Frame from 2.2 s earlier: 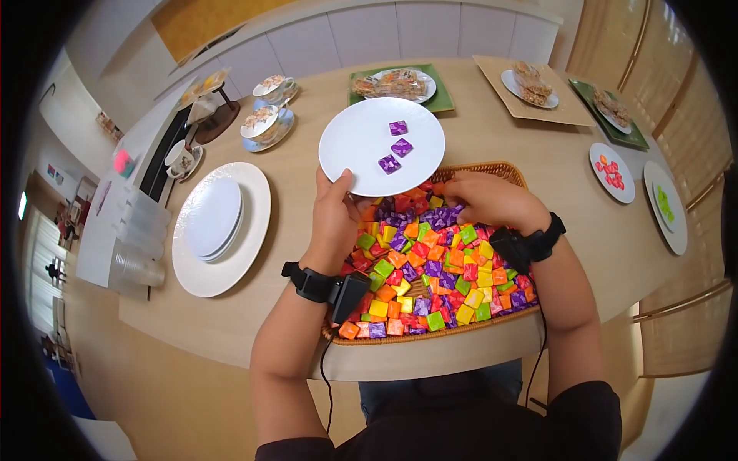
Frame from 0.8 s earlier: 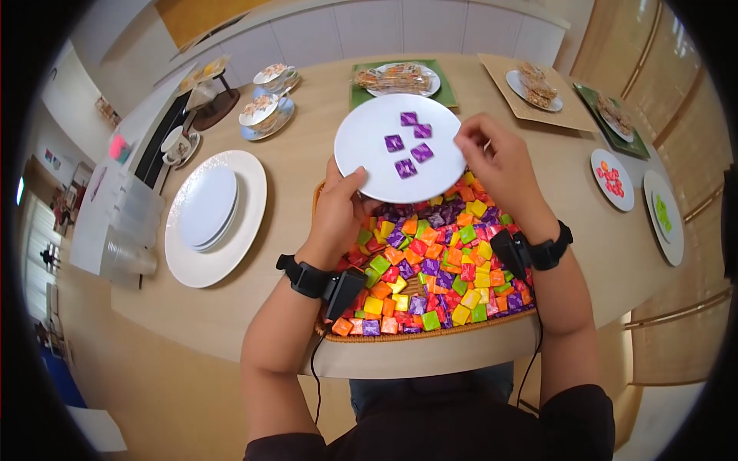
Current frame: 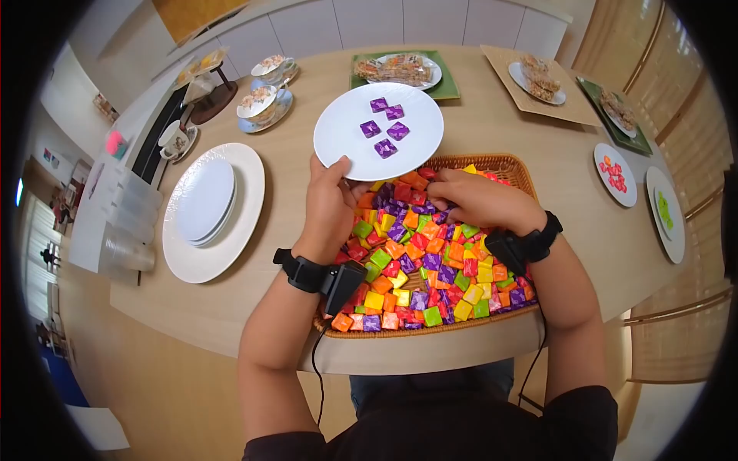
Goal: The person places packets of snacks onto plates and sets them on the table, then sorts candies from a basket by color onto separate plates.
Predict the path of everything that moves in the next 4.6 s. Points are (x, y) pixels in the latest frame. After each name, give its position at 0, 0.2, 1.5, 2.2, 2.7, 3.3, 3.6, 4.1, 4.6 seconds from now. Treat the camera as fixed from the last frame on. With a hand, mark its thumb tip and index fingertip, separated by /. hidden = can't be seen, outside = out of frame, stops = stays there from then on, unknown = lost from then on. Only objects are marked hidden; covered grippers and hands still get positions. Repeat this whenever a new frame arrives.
small white plate: (378, 131) (379, 135) (400, 147) (366, 127) (383, 134) (416, 140) (453, 135) (617, 214) (634, 245)
purple wrapped candy: hidden hidden (433, 110) (406, 117) (422, 132) (443, 143) (472, 142) hidden hidden
purple wrapped candy: hidden hidden hidden (456, 198) (441, 163) (432, 161) (458, 158) hidden hidden
left hand: (346, 159)/(343, 138) (352, 160)/(345, 140) (371, 166)/(366, 143) (342, 157)/(336, 135) (353, 161)/(348, 141) (373, 161)/(370, 134) (364, 151)/(375, 135) (372, 161)/(373, 145) (378, 167)/(374, 149)
right hand: (452, 219)/(443, 206) (456, 213)/(459, 197) (441, 110)/(442, 108) (460, 204)/(461, 188) (446, 161)/(448, 159) (456, 123)/(462, 117) (485, 127)/(472, 128) (638, 218)/(634, 213) (649, 251)/(646, 250)

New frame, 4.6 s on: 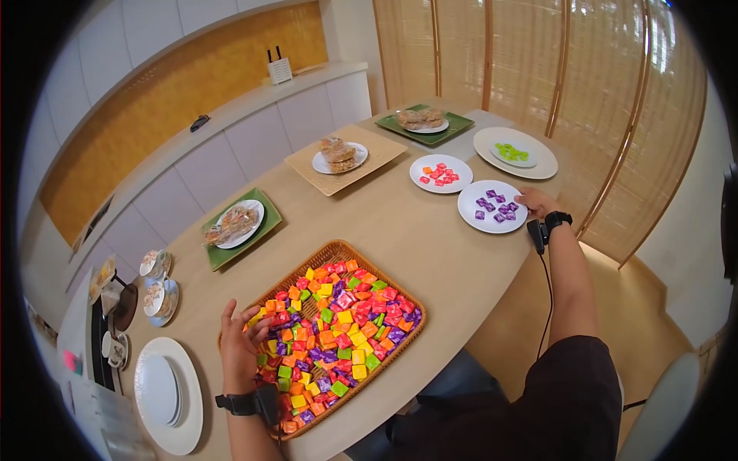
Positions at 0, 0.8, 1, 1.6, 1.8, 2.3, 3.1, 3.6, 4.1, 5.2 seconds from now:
small white plate: (159, 390) (159, 390) (159, 390) (159, 390) (157, 386) (156, 386) (158, 385) (138, 350) (202, 292) (222, 288)
green wrapped candy: hidden hidden hidden hidden hidden hidden hidden hidden (287, 313) (243, 282)
left hand: (237, 314)/(233, 301) (228, 313)/(222, 301) (210, 312)/(209, 299) (158, 392)/(143, 400) (165, 397)/(153, 408) (164, 409)/(158, 420) (159, 407)/(153, 416) (130, 379)/(124, 373) (186, 328)/(189, 311) (218, 315)/(214, 305)
right hand: (512, 196)/(510, 198) (437, 179)/(436, 172) (328, 276)/(316, 260) (289, 347)/(266, 334) (293, 337)/(284, 324) (290, 334)/(282, 321) (289, 321)/(283, 313) (298, 310)/(290, 308) (304, 314)/(298, 307) (275, 331)/(272, 330)

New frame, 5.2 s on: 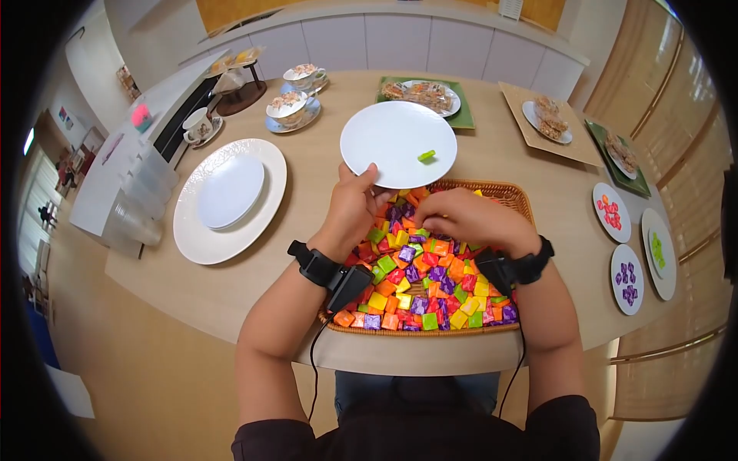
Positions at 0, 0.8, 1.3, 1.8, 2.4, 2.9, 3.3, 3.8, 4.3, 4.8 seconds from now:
small white plate: (398, 144) (418, 160) (394, 147) (396, 147) (435, 180) (433, 174) (388, 142) (416, 161) (428, 172) (397, 148)
green wrapped candy: (427, 156) (439, 184) (419, 163) (419, 164) (452, 209) (450, 201) (413, 157) (437, 186) (447, 199) (422, 166)
green wrapped candy: hidden (451, 163) (426, 145) (426, 146) (467, 195) (465, 187) (419, 138) (440, 160) (461, 183) (428, 148)
green wrapped candy: hidden hidden hidden hidden (461, 166) (463, 155) (402, 118) (439, 140) (455, 157) (417, 127)
green wrapped candy: hidden hidden hidden hidden hidden hidden (472, 241) (448, 170) (435, 162) (398, 139)
left hand: (374, 165)/(372, 152) (387, 173)/(386, 160) (368, 168)/(365, 153) (370, 169)/(367, 153) (403, 189)/(403, 173) (401, 184)/(401, 167) (365, 168)/(362, 152) (387, 176)/(385, 159) (399, 183)/(399, 167) (372, 170)/(369, 156)
right hand: (428, 226)/(424, 222) (461, 158)/(461, 150) (418, 255)/(419, 247) (441, 247)/(439, 238) (454, 175)/(456, 166) (472, 153)/(473, 143) (476, 242)/(477, 219) (464, 172)/(462, 164) (465, 165)/(465, 153) (420, 255)/(414, 245)

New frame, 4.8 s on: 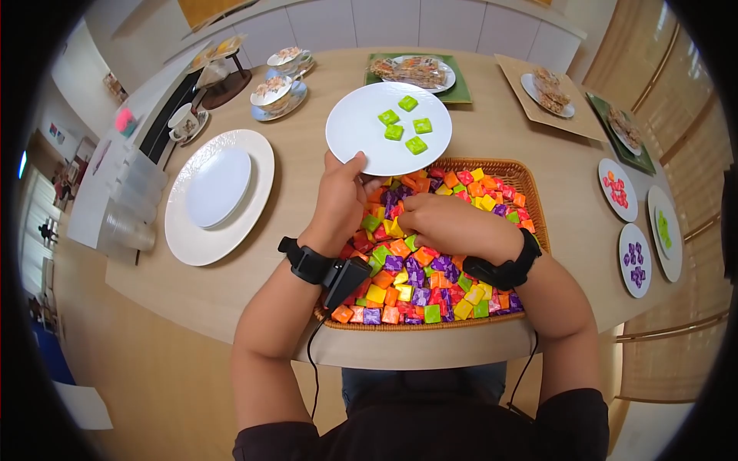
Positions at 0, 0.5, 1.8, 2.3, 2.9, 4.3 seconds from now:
small white plate: (389, 128) (435, 162) (426, 157) (417, 145) (410, 140) (388, 129)
green wrapped candy: (416, 145) hidden (447, 184) (441, 175) (433, 164) (416, 145)
green wrapped candy: (422, 126) hidden hidden (453, 155) (446, 145) (426, 127)
green wrapped candy: (408, 104) hidden hidden (450, 131) (439, 124) (416, 108)
green wrapped candy: (389, 118) hidden hidden (432, 130) (422, 124) (398, 112)
green wrapped candy: hidden (420, 180) (411, 170) (404, 162) (397, 158) (381, 147)
left hand: (361, 154)/(358, 138) (397, 173)/(399, 154) (390, 166)/(390, 149) (384, 163)/(385, 143) (379, 160)/(375, 142) (362, 155)/(357, 138)
right hand: (419, 242)/(412, 232) (432, 176)/(433, 168) (444, 160)/(444, 149) (430, 207)/(420, 196) (390, 267)/(382, 256) (402, 228)/(397, 219)

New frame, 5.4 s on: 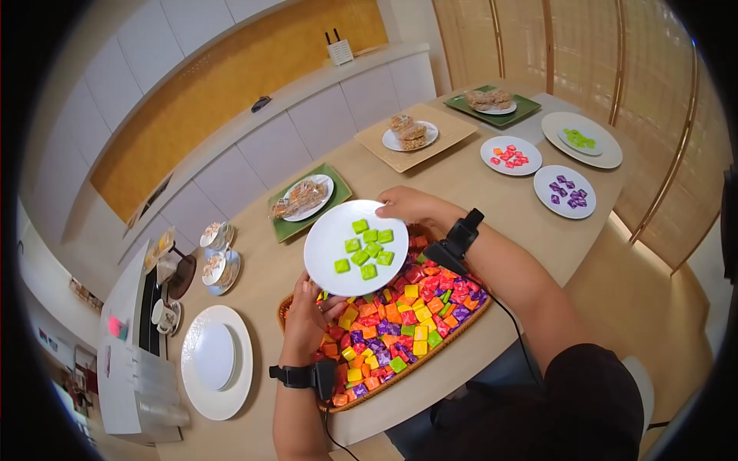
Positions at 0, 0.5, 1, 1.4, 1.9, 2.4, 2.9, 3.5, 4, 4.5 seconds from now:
small white plate: (356, 248) (461, 187) (460, 190) stops
small white plate: (213, 355) (213, 355) (213, 355) (213, 355) (213, 355) (213, 354) (213, 353) (187, 327) (267, 254) (312, 259)
green wrapped candy: (368, 272) (473, 203) hidden hidden hidden hidden hidden hidden hidden hidden
left hand: (308, 282)/(316, 268) (308, 285)/(312, 273) (311, 286)/(312, 274) (300, 284)/(304, 272) (198, 326)/(194, 325) (216, 372)/(207, 383) (211, 376)/(207, 384) (170, 355)/(169, 354) (252, 289)/(257, 271) (302, 283)/(298, 269)
right hand: (376, 218)/(376, 218) (486, 178)/(487, 181) (488, 179)/(487, 182) (486, 166)/(493, 159) (359, 273)/(351, 262) (371, 267)/(365, 260) (372, 276)/(363, 272) (374, 267)/(367, 263) (374, 280)/(360, 271) (336, 247)/(341, 232)

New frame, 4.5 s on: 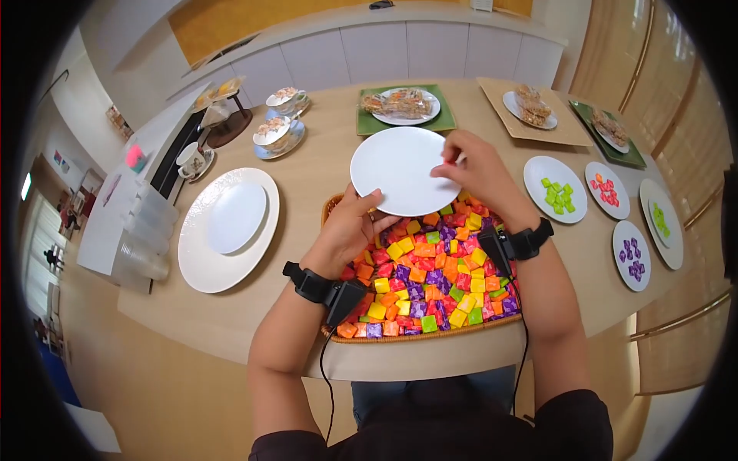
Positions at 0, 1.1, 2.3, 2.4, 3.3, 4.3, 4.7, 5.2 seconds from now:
small white plate: (406, 171) (376, 161) (381, 163) (388, 166) (395, 169) (423, 191) (387, 166) (396, 172)
red wrapped candy: hidden (398, 162) (402, 168) (409, 173) hidden hidden hidden hidden
red wrapped candy: hidden (437, 204) (403, 167) (410, 172) hidden hidden hidden hidden
red wrapped candy: hidden hidden (401, 268) (402, 256) (394, 191) (417, 214) (389, 188) (395, 194)
red wrapped candy: hidden hidden hidden hidden hidden (423, 186) (383, 165) (392, 170)
left hand: (381, 189)/(379, 173) (354, 184)/(352, 169) (358, 184)/(356, 170) (364, 186)/(362, 172) (369, 190)/(370, 173) (391, 201)/(395, 188) (365, 186)/(363, 170) (370, 190)/(370, 175)
right hand: (438, 172)/(452, 159) (446, 211)/(444, 201) (407, 276)/(398, 270) (406, 262)/(399, 256) (410, 212)/(404, 204) (429, 186)/(427, 178) (430, 223)/(427, 211) (422, 237)/(422, 230)

